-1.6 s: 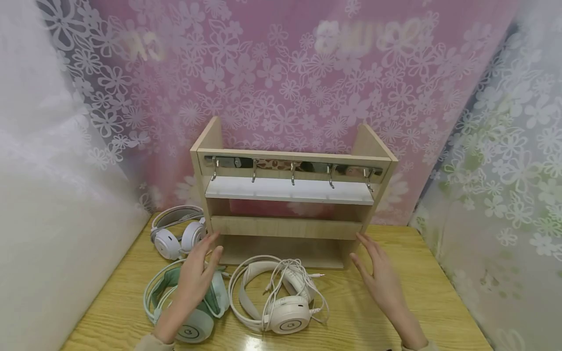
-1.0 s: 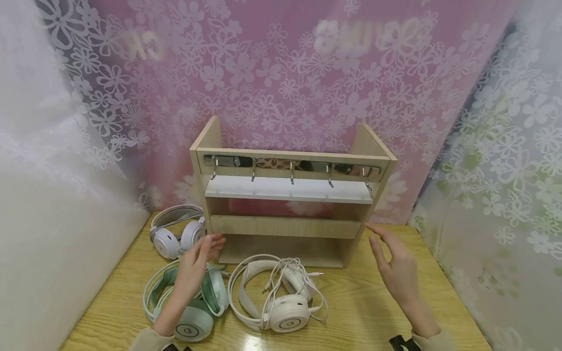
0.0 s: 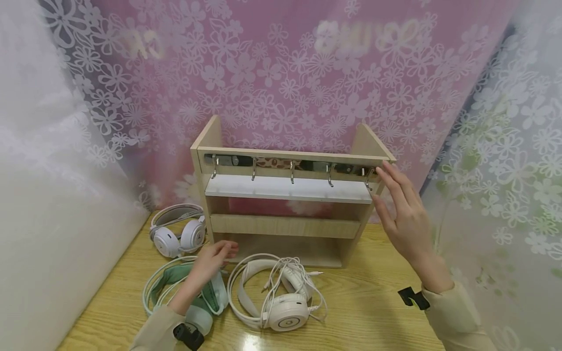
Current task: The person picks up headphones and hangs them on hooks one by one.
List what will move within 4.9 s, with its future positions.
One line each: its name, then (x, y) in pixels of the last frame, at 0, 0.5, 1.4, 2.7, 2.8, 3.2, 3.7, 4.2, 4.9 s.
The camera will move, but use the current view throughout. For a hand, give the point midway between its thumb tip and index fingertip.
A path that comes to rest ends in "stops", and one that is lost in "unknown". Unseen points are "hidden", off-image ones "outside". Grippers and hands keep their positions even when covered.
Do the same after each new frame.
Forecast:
cream white headphones: (277, 292) (277, 292) (277, 292) (282, 290) (282, 290) (283, 290) (284, 291) stops
left hand: (241, 245) (243, 248) (245, 258) (256, 252) (257, 252) (258, 250) (261, 248) stops
right hand: (381, 183) (376, 172) (372, 171) unknown

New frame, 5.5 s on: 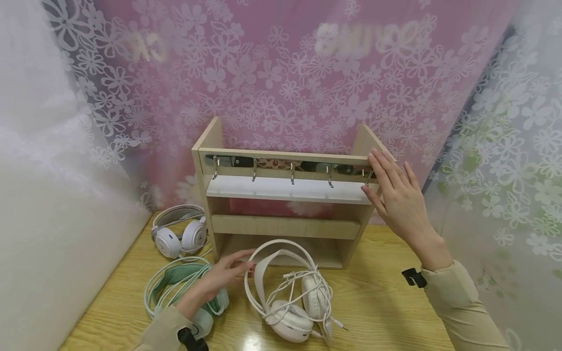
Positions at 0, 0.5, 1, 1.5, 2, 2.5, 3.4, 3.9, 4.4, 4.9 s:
cream white headphones: (289, 292) (292, 290) (292, 290) (297, 288) (303, 287) (305, 276) (316, 262) (326, 256) (341, 250) (350, 245)
left hand: (260, 256) (263, 256) (262, 265) (269, 258) (282, 251) (286, 234) (299, 216) (310, 211) (325, 203) (337, 199)

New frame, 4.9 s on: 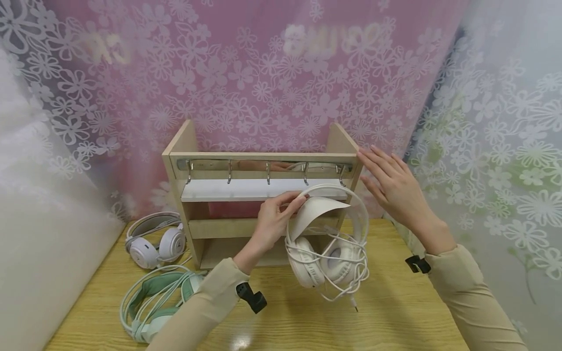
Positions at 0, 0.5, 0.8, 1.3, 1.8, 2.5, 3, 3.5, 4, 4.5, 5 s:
cream white headphones: (327, 240) (332, 240) (337, 238) (338, 236) (338, 232) (338, 229) stops
left hand: (312, 197) (319, 195) (322, 193) (327, 193) (326, 195) (324, 198) (316, 203) (307, 208) (295, 207) (281, 208) (263, 208)

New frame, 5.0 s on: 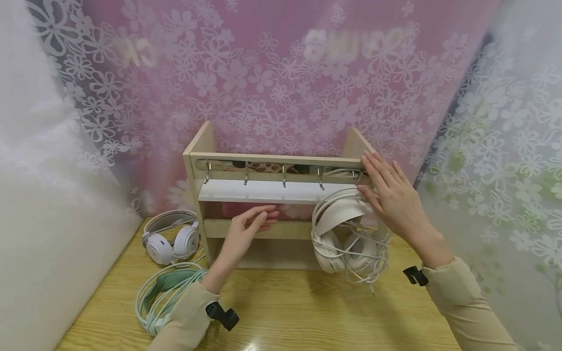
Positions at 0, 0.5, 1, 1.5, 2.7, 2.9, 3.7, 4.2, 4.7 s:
left hand: (278, 210) (254, 213) (232, 213) (217, 218) (182, 244) (178, 250) (165, 260) (147, 272) (144, 285)

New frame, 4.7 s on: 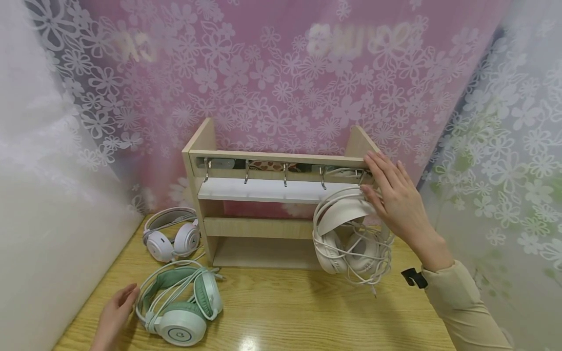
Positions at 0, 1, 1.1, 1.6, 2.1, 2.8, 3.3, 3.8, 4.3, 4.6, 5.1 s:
mint green headphones: (179, 302) (181, 301) (181, 301) (185, 298) (186, 298) (192, 298) (198, 297) (203, 296) (203, 291) (209, 285) (220, 273)
left hand: (144, 283) (148, 291) (149, 288) (153, 277) (156, 281) (163, 277) (173, 268) (179, 263) (180, 257) (182, 250) (193, 236)

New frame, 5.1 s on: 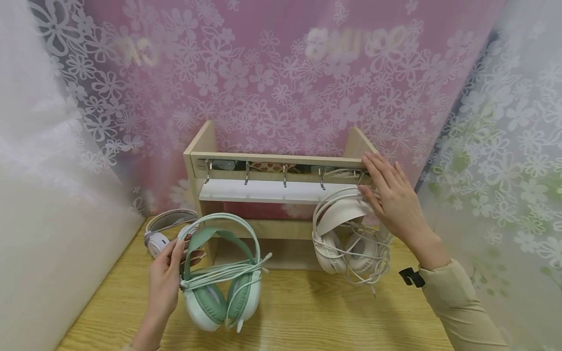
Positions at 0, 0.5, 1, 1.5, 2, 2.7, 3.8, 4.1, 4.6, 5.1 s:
mint green headphones: (221, 272) (229, 264) (240, 258) (252, 254) (261, 248) (273, 239) (280, 238) (279, 236) (276, 233) (275, 229)
left hand: (194, 237) (201, 228) (213, 219) (226, 213) (237, 206) (250, 197) (257, 196) (256, 197) stops

